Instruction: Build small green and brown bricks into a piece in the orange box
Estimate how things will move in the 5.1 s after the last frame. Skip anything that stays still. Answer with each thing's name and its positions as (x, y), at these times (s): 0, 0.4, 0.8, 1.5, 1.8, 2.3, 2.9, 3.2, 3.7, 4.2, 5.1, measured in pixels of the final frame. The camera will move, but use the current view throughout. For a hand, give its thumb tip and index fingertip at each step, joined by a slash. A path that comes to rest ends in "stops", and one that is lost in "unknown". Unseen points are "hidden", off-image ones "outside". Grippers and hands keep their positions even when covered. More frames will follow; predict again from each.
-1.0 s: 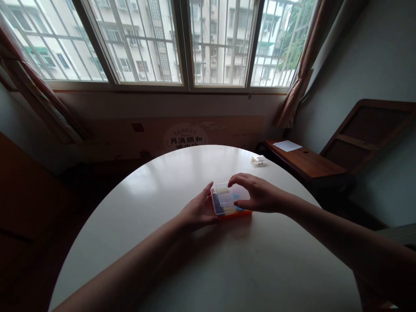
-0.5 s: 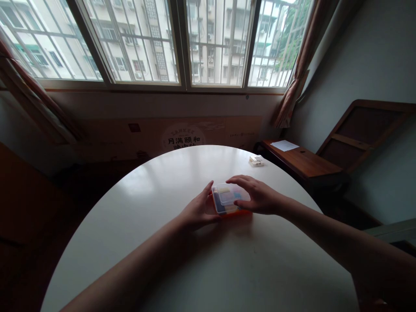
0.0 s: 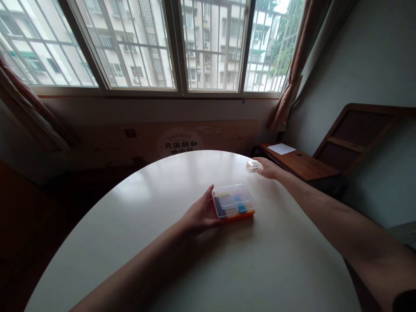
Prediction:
orange box with clear lid: (233, 203) (239, 193) (249, 181) (257, 167) stops
small clear plastic box: (254, 166) (252, 165) (264, 156) (260, 155) stops
left hand: (222, 224)/(213, 184) (229, 213)/(220, 178) (244, 196)/(230, 167) (254, 178)/(240, 155) (254, 176)/(240, 155) (253, 177)/(241, 156) (197, 206)/(190, 185) (175, 205)/(166, 189) (174, 204)/(165, 189) (174, 196)/(171, 193) (174, 197)/(174, 190)
right hand: (254, 167)/(253, 159) (251, 165)/(250, 161) (263, 161)/(260, 152) (261, 161)/(252, 152) (261, 160)/(252, 153) (262, 158)/(260, 139) (263, 185)/(262, 182) (256, 186)/(258, 178) (255, 184)/(257, 176) (237, 193)/(235, 186) (236, 197)/(231, 190)

